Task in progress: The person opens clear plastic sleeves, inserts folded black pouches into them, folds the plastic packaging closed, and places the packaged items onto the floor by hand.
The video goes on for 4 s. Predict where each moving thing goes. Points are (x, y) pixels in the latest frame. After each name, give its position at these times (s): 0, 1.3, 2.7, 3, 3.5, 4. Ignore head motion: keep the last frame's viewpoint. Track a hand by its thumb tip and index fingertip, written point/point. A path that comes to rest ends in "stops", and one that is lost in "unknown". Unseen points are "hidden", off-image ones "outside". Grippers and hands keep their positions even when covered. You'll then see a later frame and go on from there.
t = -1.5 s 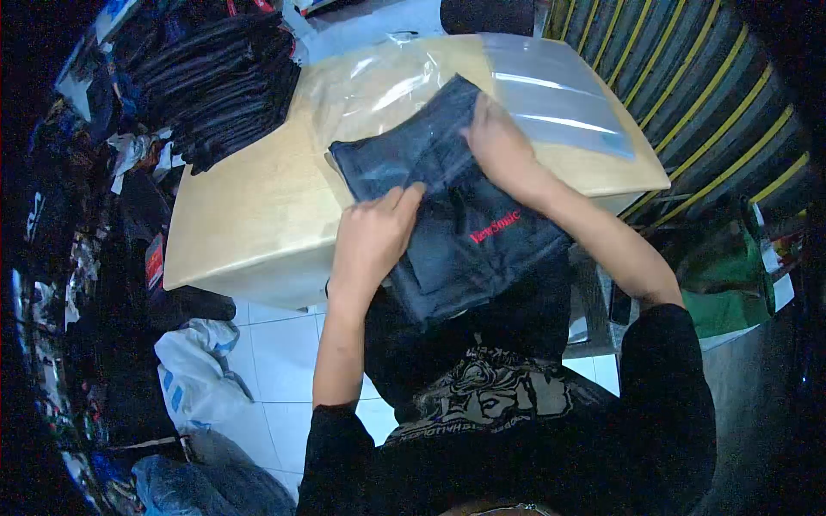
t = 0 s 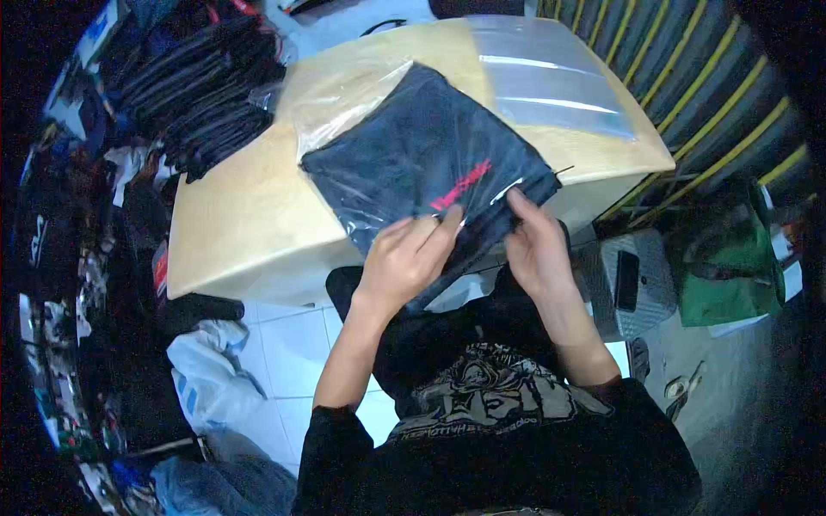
folded black pouch with red logo: (429, 174) (384, 136) (380, 147) (380, 147) (380, 147) (385, 152)
clear plastic sleeve: (400, 144) (419, 183) (405, 191) stops
left hand: (448, 233)/(457, 212) (447, 340)/(477, 309) (343, 89)/(321, 78) (354, 104)/(336, 96) (370, 228)/(331, 203) (341, 251)/(350, 255)
right hand: (512, 197)/(502, 181) (424, 152)/(417, 150) (365, 84)/(372, 72) (365, 94)/(369, 77) (442, 163)/(431, 132) (492, 170)/(508, 151)

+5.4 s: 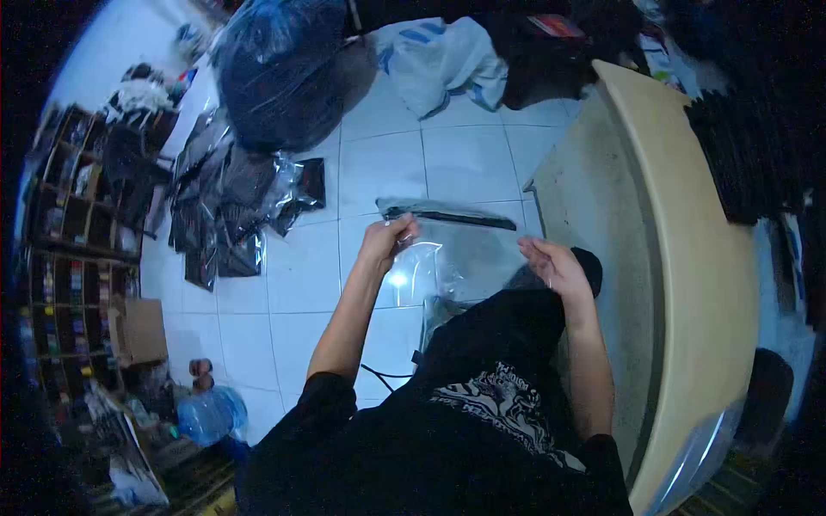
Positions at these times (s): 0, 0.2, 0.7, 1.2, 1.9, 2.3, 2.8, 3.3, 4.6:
folded black pouch with red logo: (448, 214) (440, 259) (223, 121) (233, 162) hidden hidden hidden hidden hidden
clear plastic sleeve: (452, 239) (438, 258) (207, 127) (229, 166) hidden hidden hidden hidden hidden
clear plastic sleeve: (697, 458) (697, 458) (697, 458) (697, 458) (697, 458) (697, 458) (700, 457) (699, 459) outside
left hand: (409, 216)/(413, 223) (400, 223)/(401, 223) (160, 126)/(166, 130) (209, 190)/(212, 195) (626, 307)/(643, 307) (709, 426)/(713, 430) (706, 446)/(709, 447) (716, 450)/(718, 452) (763, 423)/(776, 406)
right hand: (538, 241)/(526, 243) (512, 242)/(504, 245) (530, 220)/(520, 220) (516, 252)/(507, 249) (689, 364)/(688, 349) (687, 464)/(696, 465) (697, 466)/(686, 469) (698, 469)/(696, 476) unknown

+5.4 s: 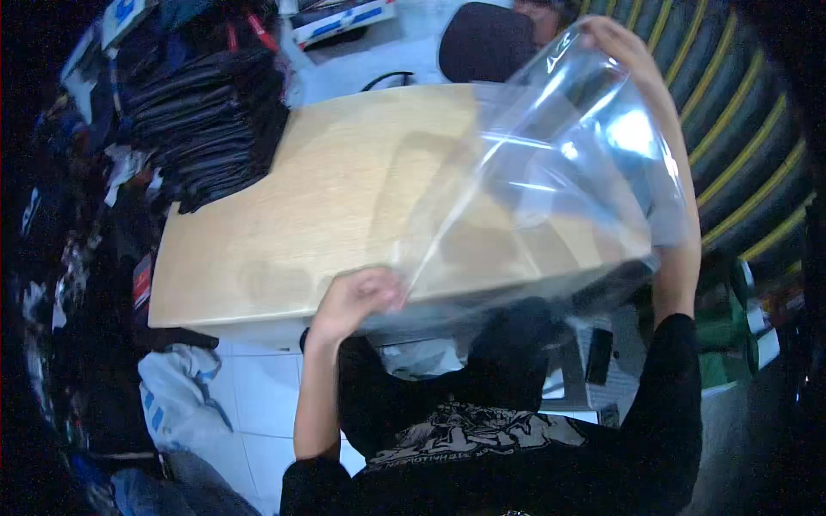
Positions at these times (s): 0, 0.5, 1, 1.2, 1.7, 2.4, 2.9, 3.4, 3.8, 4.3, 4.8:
clear plastic sleeve: (549, 193) (397, 170) (376, 168) (376, 176) (374, 178) (352, 250) (363, 230) (376, 219) (401, 218) (377, 222) (386, 241)
left hand: (393, 294)/(397, 282) (325, 256)/(318, 249) (327, 220)/(313, 217) (319, 221)/(303, 217) (375, 251)/(384, 238) (288, 115)/(304, 101) (259, 112)/(288, 92) (292, 119)/(316, 104) (316, 126)/(332, 114) (294, 152)/(281, 137) (323, 167)/(296, 158)
right hand: (592, 32)/(576, 22) (333, 79)/(332, 68) (387, 246)/(390, 238) (381, 252)/(384, 246) (359, 207)/(361, 203) (376, 375)/(371, 366) (397, 387)/(386, 374) (395, 206)/(394, 184) (408, 184)/(435, 159) (441, 129)/(415, 117) (414, 132)/(439, 127)

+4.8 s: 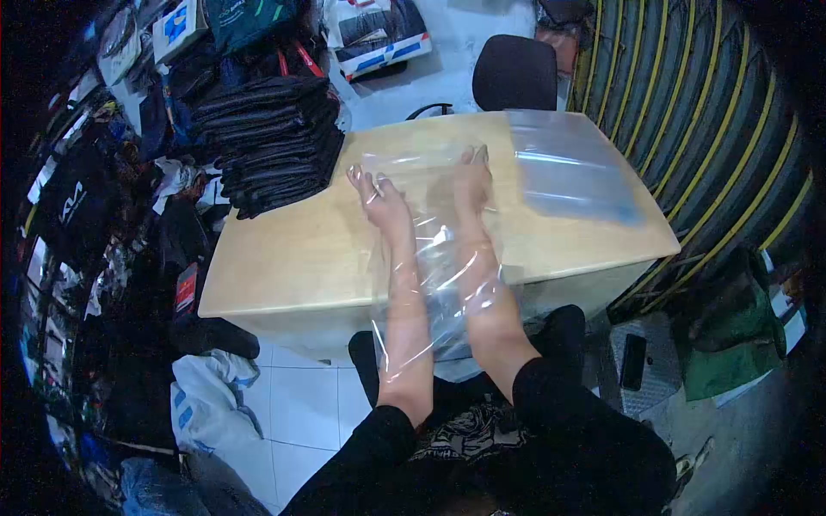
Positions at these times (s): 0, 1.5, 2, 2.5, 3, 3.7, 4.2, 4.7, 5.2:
clear plastic sleeve: (432, 248) (451, 247) (456, 237) (468, 190) (447, 194) (444, 188) stops
folded black pouch with red logo: (265, 94) (265, 94) (265, 94) (265, 94) (265, 94) (241, 100) (229, 100) (245, 266) (247, 250)
left hand: (382, 174)/(358, 167) (387, 161)/(372, 154) (371, 158)/(379, 143) (458, 183)/(455, 174) (432, 262)/(411, 240) (313, 268)/(321, 253) (244, 190)/(250, 185) (230, 309)/(210, 295) (209, 314)/(185, 304)
right hand: (456, 151)/(477, 148) (466, 178)/(505, 150) (419, 204)/(442, 176) (438, 163)/(474, 144) (455, 277)/(455, 262) (265, 107)/(259, 82) (267, 95)/(259, 81) (279, 249)/(274, 209) (256, 210)/(263, 175)

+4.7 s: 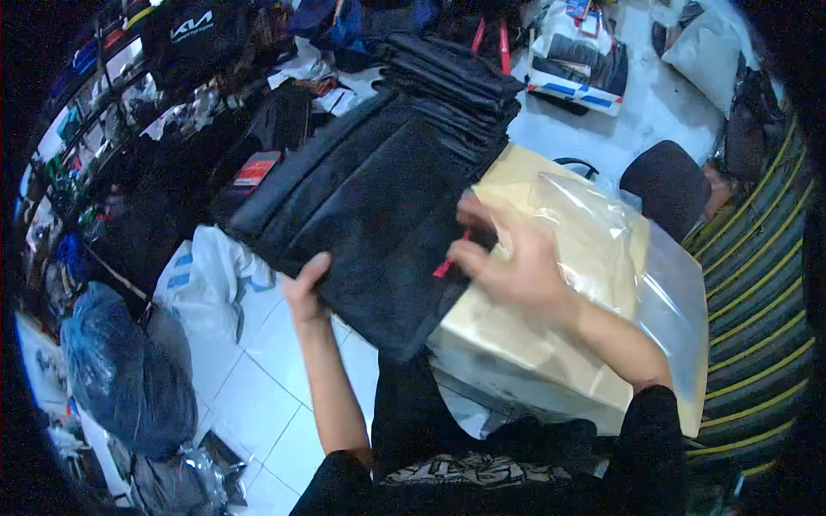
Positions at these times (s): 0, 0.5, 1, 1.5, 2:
folded black pouch with red logo: (361, 217) (381, 204) (299, 145) (646, 316) (674, 433)
left hand: (325, 260)/(305, 224) (311, 270)/(281, 231) (358, 300)/(374, 194) (697, 364)/(704, 279) (528, 332)/(543, 324)
right hand: (454, 258)/(469, 205) (456, 196)/(481, 159) (388, 343)/(476, 201) (776, 295)/(771, 242) (683, 472)/(707, 415)

